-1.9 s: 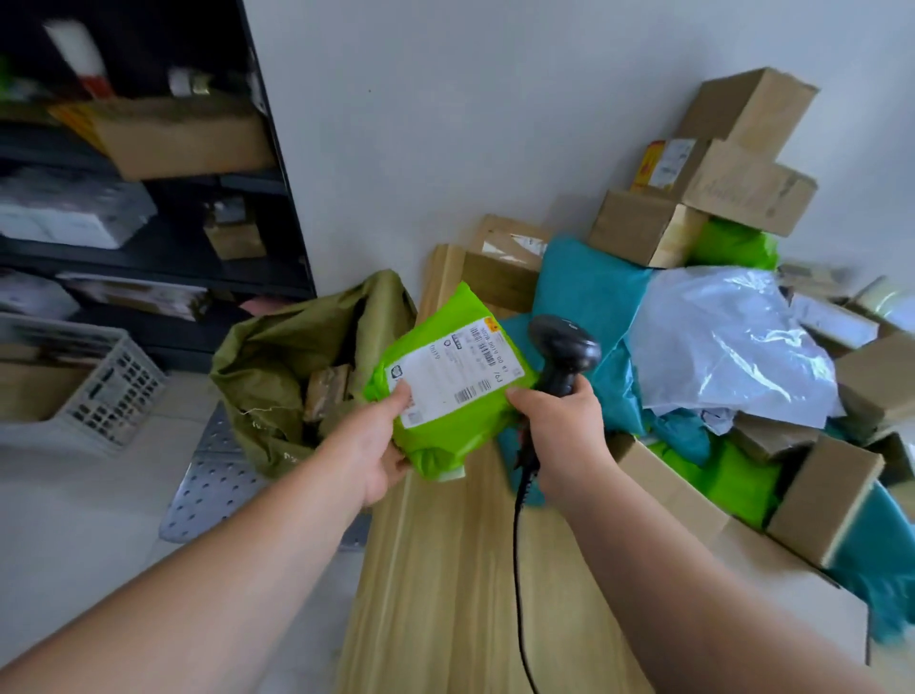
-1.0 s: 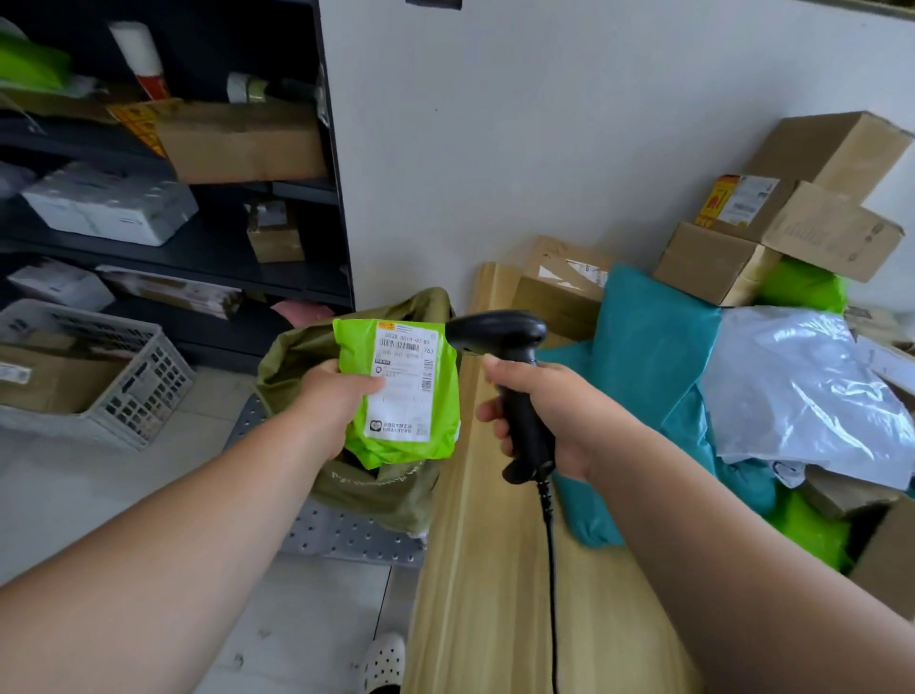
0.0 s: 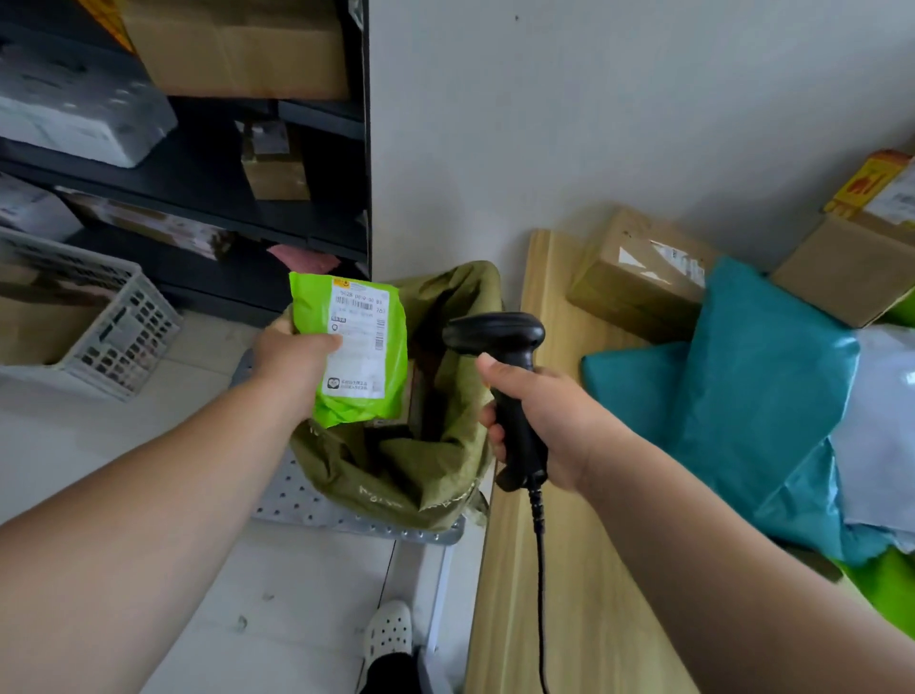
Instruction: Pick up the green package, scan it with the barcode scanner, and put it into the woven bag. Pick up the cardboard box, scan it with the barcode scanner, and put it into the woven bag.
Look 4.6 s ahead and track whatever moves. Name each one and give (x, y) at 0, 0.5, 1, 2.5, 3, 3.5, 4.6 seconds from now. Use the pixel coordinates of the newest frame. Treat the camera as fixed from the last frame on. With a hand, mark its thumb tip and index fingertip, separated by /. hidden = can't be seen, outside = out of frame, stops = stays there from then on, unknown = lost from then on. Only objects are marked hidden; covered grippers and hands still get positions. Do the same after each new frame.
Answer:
black barcode scanner: (509, 381) (515, 393) (524, 396) outside outside outside (618, 471)
green plastic package: (352, 349) (391, 367) (425, 392) hidden hidden hidden hidden
small cardboard box: hidden hidden hidden outside outside outside (463, 443)
left hand: (341, 342)/(332, 316) (383, 355)/(374, 352) (418, 366)/(377, 341) (857, 584)/(774, 568) (896, 656)/(910, 631) outside/(848, 620) (452, 406)/(425, 379)
right hand: (472, 359)/(478, 378) (484, 377)/(491, 398) (493, 380)/(500, 399) outside outside outside (577, 422)/(578, 473)

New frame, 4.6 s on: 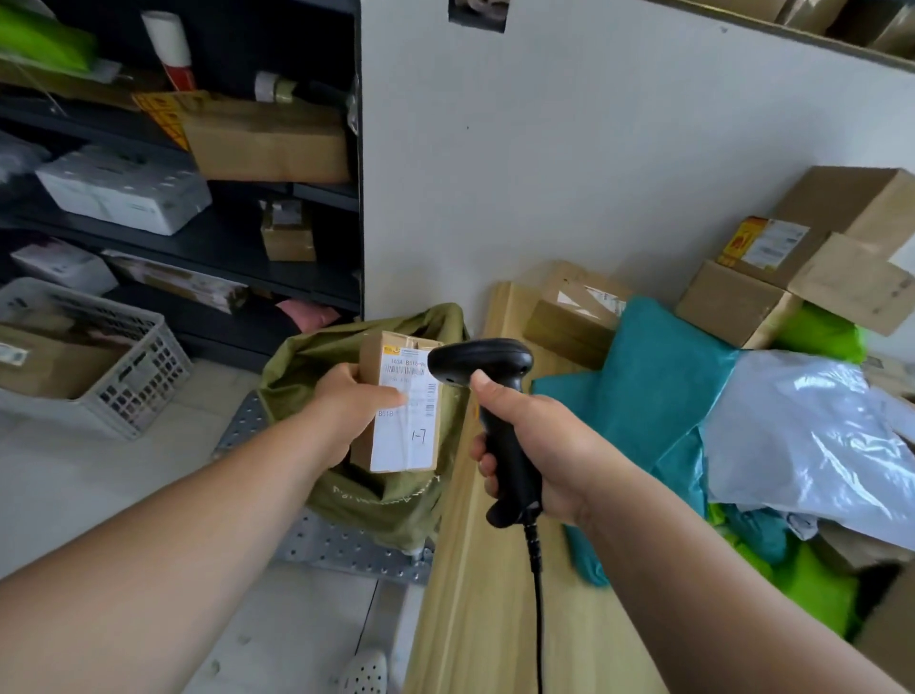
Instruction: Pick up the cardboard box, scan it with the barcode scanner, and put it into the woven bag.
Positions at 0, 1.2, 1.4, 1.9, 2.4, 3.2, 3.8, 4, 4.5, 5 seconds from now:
black barcode scanner: (497, 412) (463, 389) (468, 392) (562, 437) outside outside outside outside outside outside
left hand: (402, 395)/(384, 378) (393, 389)/(368, 385) (397, 390)/(375, 381) (475, 408)/(455, 359) (758, 630)/(734, 541) outside/(765, 688) outside/(835, 667) (838, 693)/(805, 620) (774, 561)/(725, 550) (795, 507)/(787, 518)
right hand: (466, 374)/(473, 418) (441, 371)/(446, 390) (446, 374)/(450, 393) (534, 422)/(541, 441) outside outside outside outside outside outside

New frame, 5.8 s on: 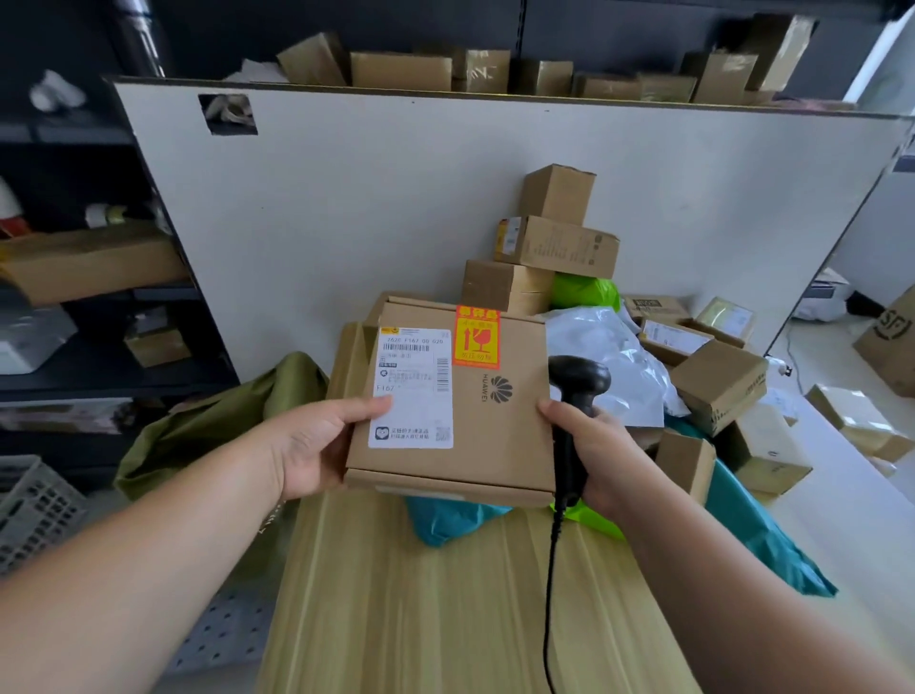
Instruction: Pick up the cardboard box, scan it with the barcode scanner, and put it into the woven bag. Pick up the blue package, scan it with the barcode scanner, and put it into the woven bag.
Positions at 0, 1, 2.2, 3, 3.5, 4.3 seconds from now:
black barcode scanner: (572, 412) (309, 361) (242, 397) (285, 409) (377, 422) (553, 446)
flat cardboard box with fragile sticker: (452, 401) (266, 384) (185, 421) (233, 443) (234, 454) (234, 454)
left hand: (394, 409)/(406, 414) (244, 405)/(235, 394) (181, 435)/(164, 440) (250, 443)/(233, 435) (323, 416)/(307, 382) (442, 421)/(427, 401)
right hand: (537, 404)/(536, 410) (268, 340)/(293, 375) (210, 385)/(230, 408) (260, 399)/(271, 416) (352, 415)/(367, 427) (523, 435)/(540, 454)

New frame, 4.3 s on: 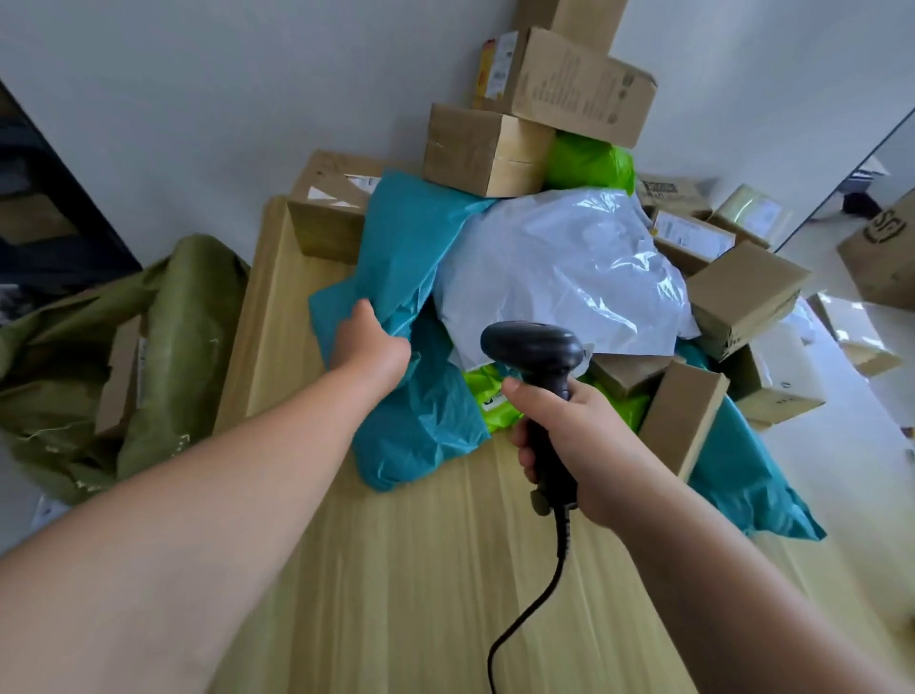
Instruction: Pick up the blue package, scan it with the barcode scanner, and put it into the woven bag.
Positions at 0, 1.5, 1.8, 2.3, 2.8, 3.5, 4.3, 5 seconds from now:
black barcode scanner: (543, 395) (396, 377) (356, 309) (259, 277) (96, 271) (122, 316) (131, 326) (311, 341)
teal plastic package: (403, 265) (298, 349) (233, 322) (176, 326) outside (74, 347) (123, 393) (87, 397)
left hand: (393, 341)/(373, 312) (283, 358)/(277, 349) (221, 336)/(220, 318) (157, 335)/(162, 322) outside (111, 372)/(56, 318) (162, 409)/(144, 378) (259, 345)/(254, 300)
right hand: (501, 379)/(523, 405) (350, 361)/(376, 384) (292, 275)/(329, 315) (172, 230)/(235, 295) (5, 229)/(77, 283) (73, 298)/(111, 326) (97, 321)/(122, 339) (279, 331)/(300, 350)

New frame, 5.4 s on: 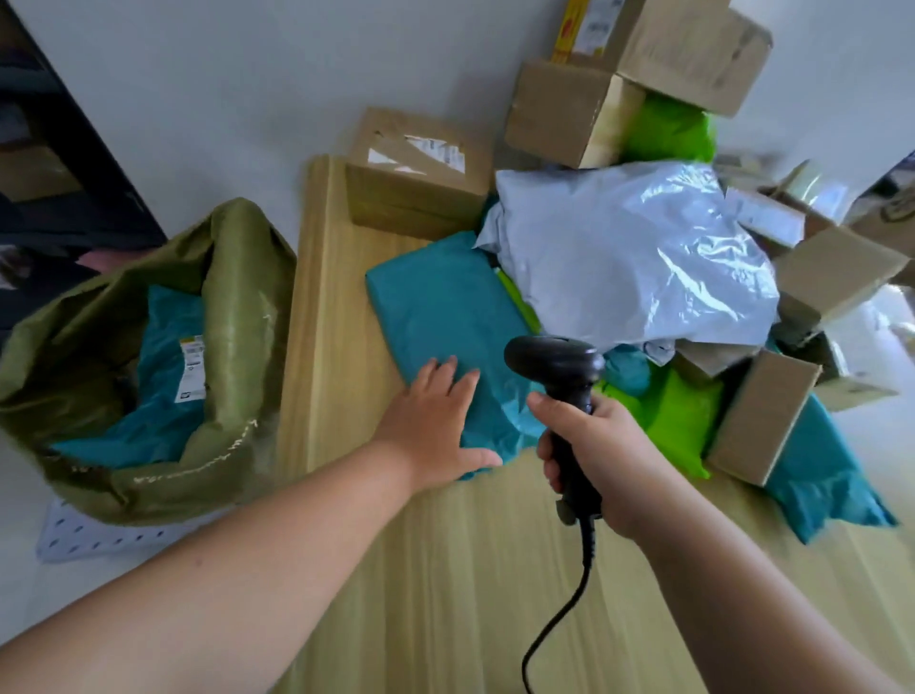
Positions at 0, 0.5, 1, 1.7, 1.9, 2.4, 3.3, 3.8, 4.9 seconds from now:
black barcode scanner: (566, 408) (637, 453) (682, 442) (603, 405) (572, 391) (554, 388) (532, 422) (527, 426) (303, 296)
teal plastic package: (450, 336) (458, 353) (428, 347) (403, 348) (370, 338) (395, 348) (418, 377) (425, 378) (170, 254)
left hand: (501, 455)/(472, 359) (424, 428)/(436, 374) (343, 357)/(378, 336) (295, 347)/(321, 321) (282, 352)/(295, 325) (388, 401)/(378, 397) (420, 401)/(350, 371) (414, 399)/(409, 384) (190, 307)/(178, 264)
right hand: (525, 394)/(547, 416) (592, 441)/(619, 468) (626, 428)/(657, 460) (550, 395)/(573, 417) (522, 376)/(545, 405) (507, 376)/(533, 398) (493, 406)/(504, 425) (487, 408)/(498, 428) (235, 242)/(269, 312)

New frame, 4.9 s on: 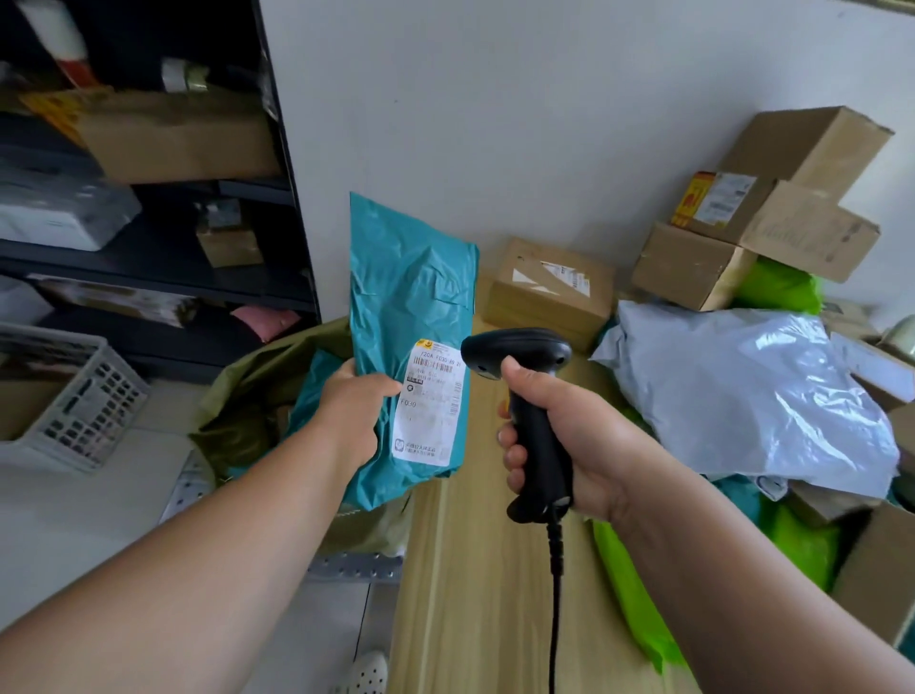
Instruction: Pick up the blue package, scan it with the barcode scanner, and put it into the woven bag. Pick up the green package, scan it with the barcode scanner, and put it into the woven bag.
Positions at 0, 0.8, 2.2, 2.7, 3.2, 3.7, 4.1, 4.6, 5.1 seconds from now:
black barcode scanner: (530, 405) (409, 385) (626, 519) (835, 626) (769, 618) (806, 644) (894, 659) (823, 589) (498, 437)
teal plastic package: (407, 351) (305, 376) (319, 458) stops
green plastic package: (636, 587) (636, 587) (636, 587) (703, 590) (690, 603) (621, 571) (588, 522) (531, 481) (313, 396)
left hand: (399, 386)/(397, 354) (295, 393)/(300, 368) (531, 477)/(494, 417) (708, 595)/(634, 530) (765, 597)/(674, 580) (602, 601)/(589, 571) (562, 555)/(547, 514) (503, 509)/(489, 472) (287, 417)/(281, 394)
right hand: (493, 362)/(501, 411) (376, 360)/(385, 389) (584, 505)/(602, 524) (786, 611)/(798, 615) (745, 613)/(722, 589) (766, 629)/(765, 632) (831, 635)/(872, 683) (767, 566)/(777, 593) (458, 425)/(460, 439)

